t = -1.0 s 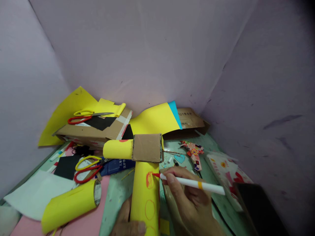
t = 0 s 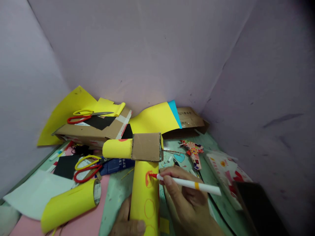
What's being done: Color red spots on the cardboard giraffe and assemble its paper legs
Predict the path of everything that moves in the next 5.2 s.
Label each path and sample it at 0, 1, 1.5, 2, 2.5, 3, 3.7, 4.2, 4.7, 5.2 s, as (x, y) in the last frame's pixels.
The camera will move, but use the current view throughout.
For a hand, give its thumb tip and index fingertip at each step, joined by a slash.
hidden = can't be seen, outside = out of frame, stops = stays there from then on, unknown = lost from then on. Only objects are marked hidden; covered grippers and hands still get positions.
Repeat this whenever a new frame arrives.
right hand: (165, 179)/(161, 179) (166, 177)/(162, 178) (165, 178)/(161, 176) (168, 178)/(163, 185) (167, 177)/(162, 179) (167, 175)/(162, 177) (167, 178)/(162, 182) (165, 179)/(161, 182) (164, 183)/(158, 181) (163, 184)/(157, 184)

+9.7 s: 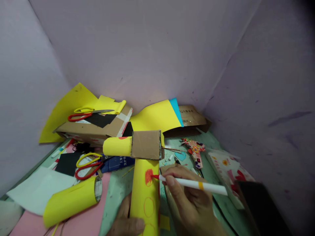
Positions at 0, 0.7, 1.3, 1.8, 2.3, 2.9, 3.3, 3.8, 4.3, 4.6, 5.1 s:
right hand: (167, 178)/(162, 182) (169, 176)/(164, 182) (165, 182)/(160, 187) (164, 183)/(159, 186) (168, 177)/(163, 183) (165, 181)/(159, 185) (164, 184)/(158, 189) (164, 183)/(159, 188) (167, 178)/(163, 182) (164, 183)/(158, 188) (163, 182)/(158, 188)

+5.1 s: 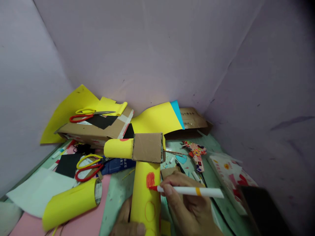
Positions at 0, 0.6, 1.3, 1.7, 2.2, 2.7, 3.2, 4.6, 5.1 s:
white marker with red tip: (187, 191) (186, 192) (187, 191) (186, 191) (189, 186) (192, 185) (193, 185) (188, 189) (188, 190)
right hand: (165, 186)/(159, 192) (165, 186)/(159, 194) (164, 187)/(158, 194) (164, 187)/(159, 194) (168, 182)/(164, 187) (169, 179)/(165, 182) (171, 179)/(166, 184) (165, 183)/(159, 180) (164, 186)/(159, 184)

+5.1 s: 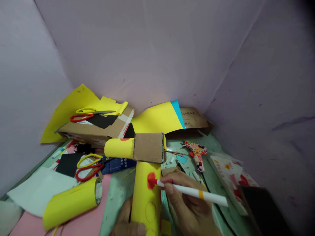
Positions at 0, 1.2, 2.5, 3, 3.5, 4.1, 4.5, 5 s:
right hand: (165, 186)/(160, 184) (167, 182)/(162, 183) (167, 187)/(161, 191) (170, 183)/(165, 189) (170, 182)/(167, 189) (170, 184)/(164, 188) (167, 185)/(161, 183) (165, 185)/(160, 181)

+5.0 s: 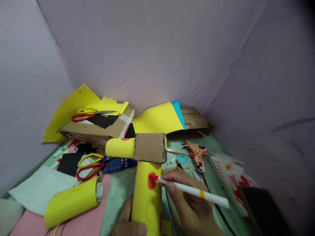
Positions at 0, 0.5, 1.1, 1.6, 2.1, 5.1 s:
yellow cardboard giraffe: (148, 185) (147, 184) (148, 184) (148, 184) (124, 212) (153, 192)
white marker with red tip: (190, 190) (189, 191) (195, 185) (195, 188) (219, 204) hidden
left hand: (139, 229)/(148, 189) (141, 229)/(149, 190) (139, 229)/(147, 190) (140, 230)/(148, 189) outside/(141, 224) outside/(164, 198)
right hand: (166, 184)/(161, 180) (166, 187)/(161, 183) (172, 178)/(167, 180) (175, 182)/(169, 185) (195, 184)/(184, 178) unknown

